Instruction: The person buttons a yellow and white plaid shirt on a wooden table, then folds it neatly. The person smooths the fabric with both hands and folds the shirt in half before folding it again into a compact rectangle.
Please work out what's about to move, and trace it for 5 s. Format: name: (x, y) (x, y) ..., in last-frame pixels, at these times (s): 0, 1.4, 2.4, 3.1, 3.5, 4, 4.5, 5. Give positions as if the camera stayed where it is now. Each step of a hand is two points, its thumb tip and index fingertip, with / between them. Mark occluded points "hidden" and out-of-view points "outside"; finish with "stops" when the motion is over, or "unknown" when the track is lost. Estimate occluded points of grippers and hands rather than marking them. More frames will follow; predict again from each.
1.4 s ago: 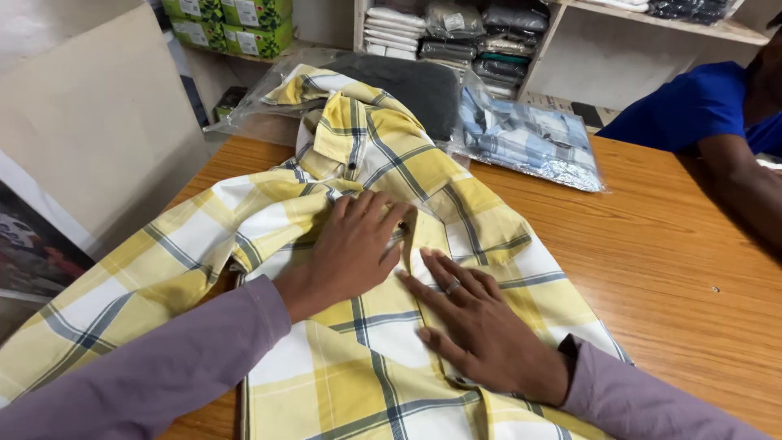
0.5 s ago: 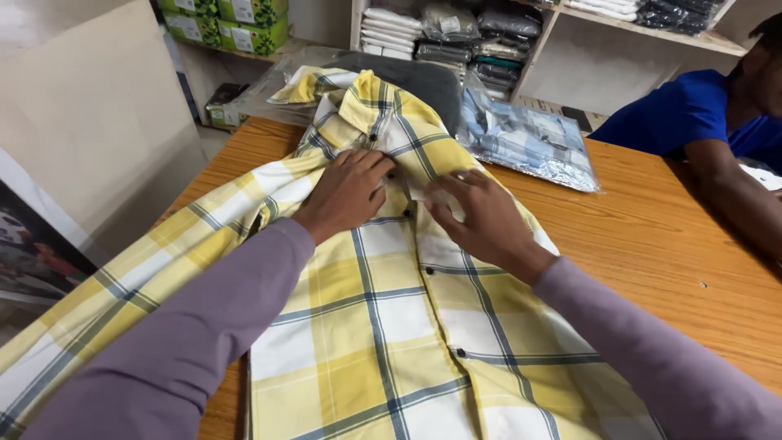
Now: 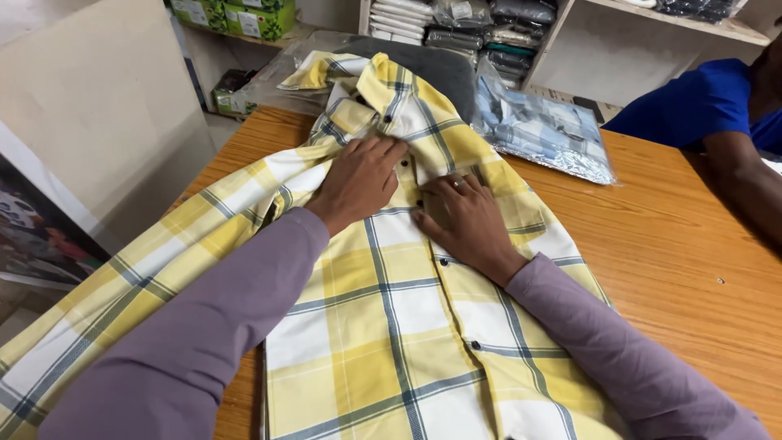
yellow and white plaid shirt: (403, 254) (402, 258) (403, 265) (406, 265) (409, 270) (414, 276) (414, 276) (406, 275)
left hand: (395, 172)/(403, 146) (387, 124)/(360, 126) (397, 177)/(378, 145) (412, 190)/(408, 160) (407, 190)/(403, 162) (408, 193)/(397, 160) (407, 194)/(396, 165) (399, 196)/(398, 165)
right hand: (416, 217)/(428, 189) (419, 221)/(423, 204) (418, 224)/(425, 185) (413, 237)/(421, 184) (413, 240)/(421, 188) (417, 243)/(421, 195) (407, 175)/(421, 170) (407, 178)/(423, 175)

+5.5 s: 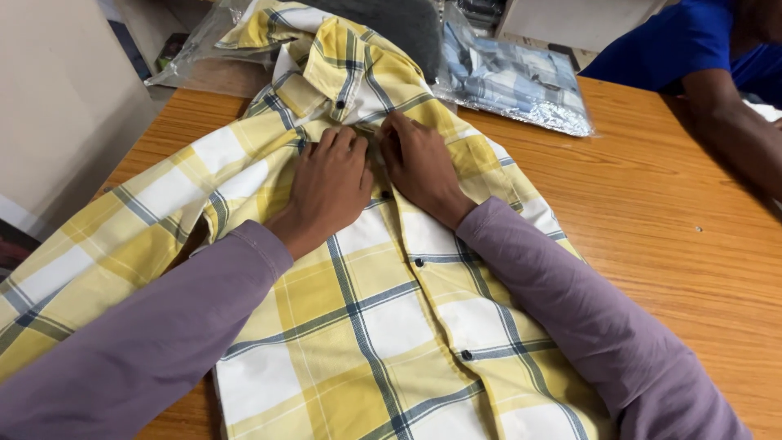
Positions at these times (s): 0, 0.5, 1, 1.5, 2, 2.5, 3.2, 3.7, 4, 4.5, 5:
left hand: (367, 171)/(360, 151) (366, 160)/(358, 149) (359, 150)/(349, 150) (364, 152)/(354, 157) (363, 152)/(356, 154) (362, 155)/(353, 156) (358, 161)/(353, 158) stops
right hand: (383, 140)/(385, 132) (375, 146)/(378, 140) (369, 146)/(370, 141) (372, 142)/(377, 138) (367, 141)/(372, 143) (367, 143)/(368, 138) (369, 156)/(372, 145) stops

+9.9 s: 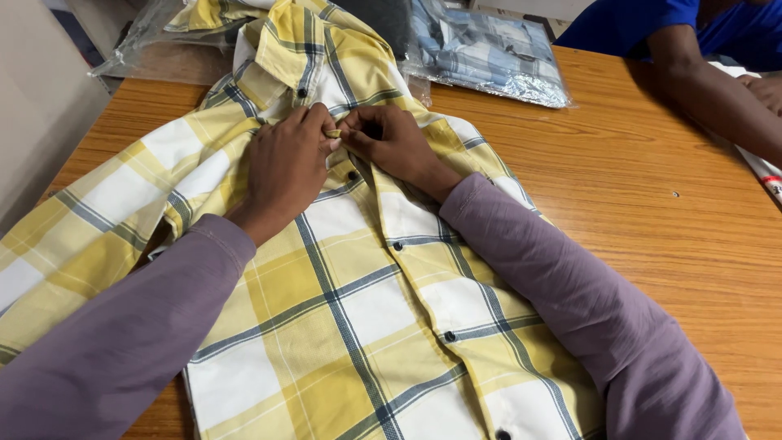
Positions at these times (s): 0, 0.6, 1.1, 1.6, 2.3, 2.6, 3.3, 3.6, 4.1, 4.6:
right hand: (343, 136)/(345, 136) (346, 133)/(346, 134) (347, 132)/(346, 134) (343, 158)/(345, 137) (337, 151)/(352, 141) (339, 150)/(351, 141) (340, 149)/(356, 146) (344, 145)/(351, 140) (355, 123)/(357, 126) (343, 144)/(351, 136)

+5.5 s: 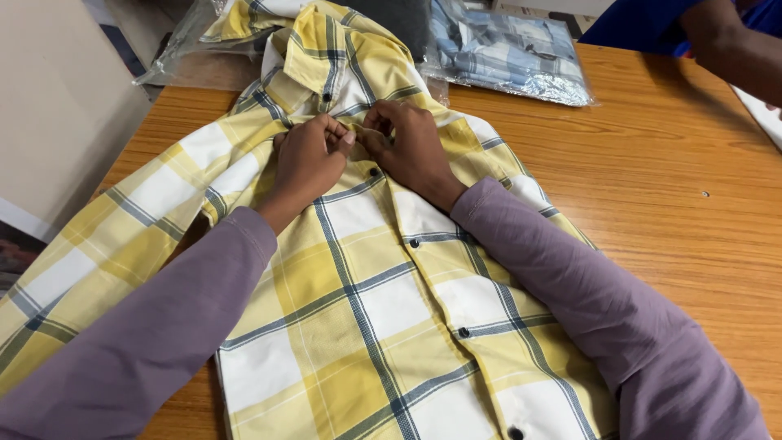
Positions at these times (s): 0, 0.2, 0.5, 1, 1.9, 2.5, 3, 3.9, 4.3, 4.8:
right hand: (363, 137)/(372, 128) (363, 138)/(366, 130) (361, 136)/(362, 134) (361, 135)/(363, 131) (360, 131)/(360, 129) (361, 133)/(364, 127) (363, 134)/(357, 118) (359, 131)/(352, 121) (380, 125)/(362, 107) (368, 126)/(371, 112)

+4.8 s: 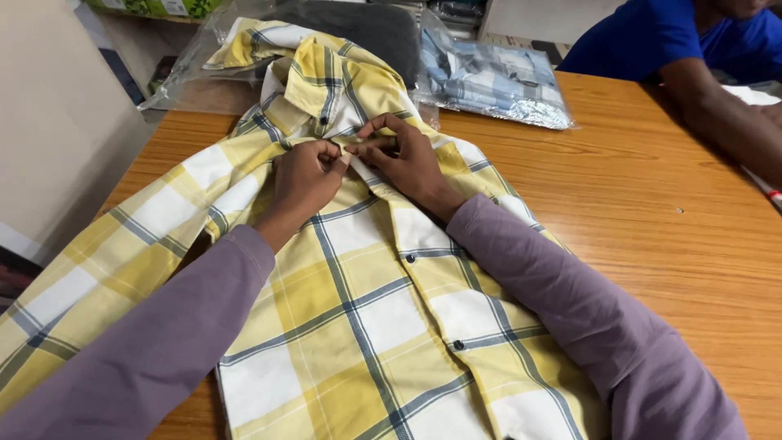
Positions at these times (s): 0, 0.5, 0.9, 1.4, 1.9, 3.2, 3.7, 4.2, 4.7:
right hand: (359, 148)/(362, 136) (352, 163)/(354, 152) (351, 165)/(354, 152) (357, 155)/(356, 153) (353, 162)/(356, 156) (351, 165)/(354, 156) (355, 169)/(357, 162) (354, 168)/(356, 157) (356, 165)/(356, 155)

